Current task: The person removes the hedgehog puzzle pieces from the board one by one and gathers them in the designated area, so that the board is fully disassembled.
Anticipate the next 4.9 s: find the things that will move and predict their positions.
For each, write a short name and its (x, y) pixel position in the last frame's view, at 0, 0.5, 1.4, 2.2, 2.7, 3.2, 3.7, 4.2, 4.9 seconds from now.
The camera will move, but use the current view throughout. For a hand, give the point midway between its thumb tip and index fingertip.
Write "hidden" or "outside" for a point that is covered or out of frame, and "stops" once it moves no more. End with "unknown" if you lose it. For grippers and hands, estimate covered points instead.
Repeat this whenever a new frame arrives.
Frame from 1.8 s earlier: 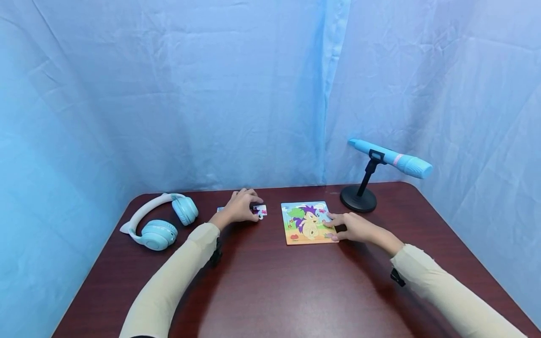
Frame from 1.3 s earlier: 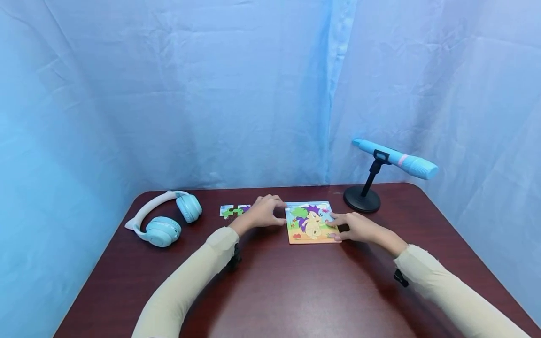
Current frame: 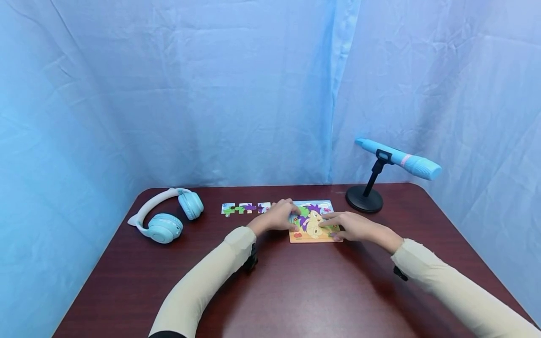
green and purple edge puzzle piece: (297, 221) (297, 219) (298, 218) (295, 217) (264, 221) (236, 224) (229, 227) stops
left hand: (304, 221) (305, 220) (304, 219) (298, 216) (267, 220) (239, 225) (232, 226) (232, 227) (237, 225)

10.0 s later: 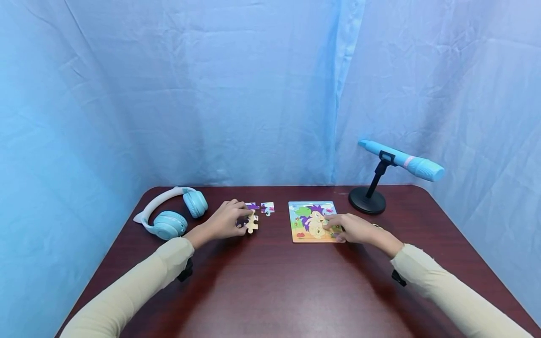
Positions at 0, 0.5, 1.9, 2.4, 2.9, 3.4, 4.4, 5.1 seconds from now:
left hand: (255, 219) (254, 221) (252, 224) (252, 224) (266, 218) (304, 219) (330, 220) (331, 220)

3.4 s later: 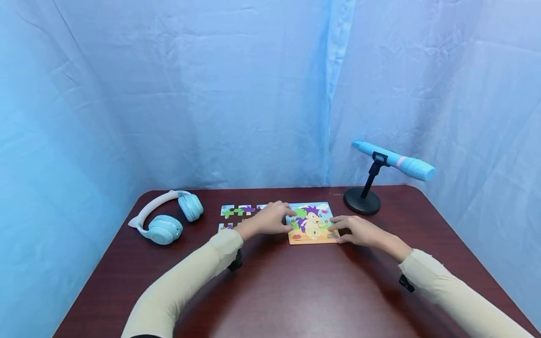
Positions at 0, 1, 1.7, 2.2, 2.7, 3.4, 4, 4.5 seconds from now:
cream, green and blue edge puzzle piece: (326, 221) (326, 221) (324, 221) (324, 221) (324, 221) (322, 221) (319, 220) (302, 219)
left hand: (299, 220) (325, 220) (327, 221) (327, 220) (327, 220) (326, 221) (322, 218) (305, 218)

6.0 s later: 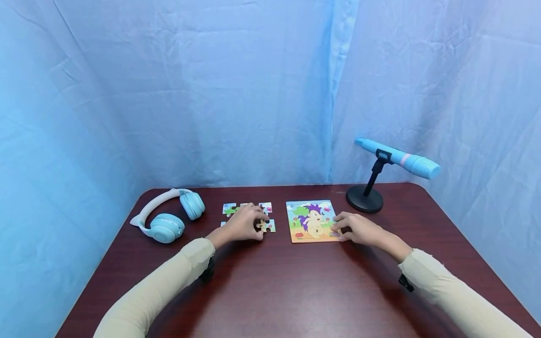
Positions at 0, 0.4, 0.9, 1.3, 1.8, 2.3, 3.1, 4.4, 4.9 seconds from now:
left hand: (270, 225) (268, 225) (268, 225) (267, 225) (268, 224) (286, 228) (304, 233) (307, 230) (306, 228)

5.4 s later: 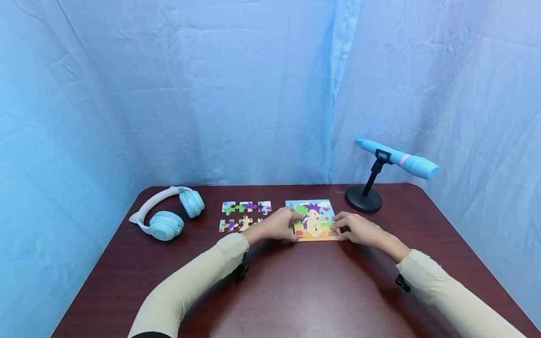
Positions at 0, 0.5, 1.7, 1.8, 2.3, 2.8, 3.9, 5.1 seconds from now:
orange corner puzzle piece with red apple: (300, 230) (300, 230) (300, 231) (300, 231) (301, 230) (300, 230) (279, 231) (227, 246)
left hand: (306, 227) (307, 228) (305, 230) (305, 230) (303, 232) (301, 233) (283, 229) (233, 246)

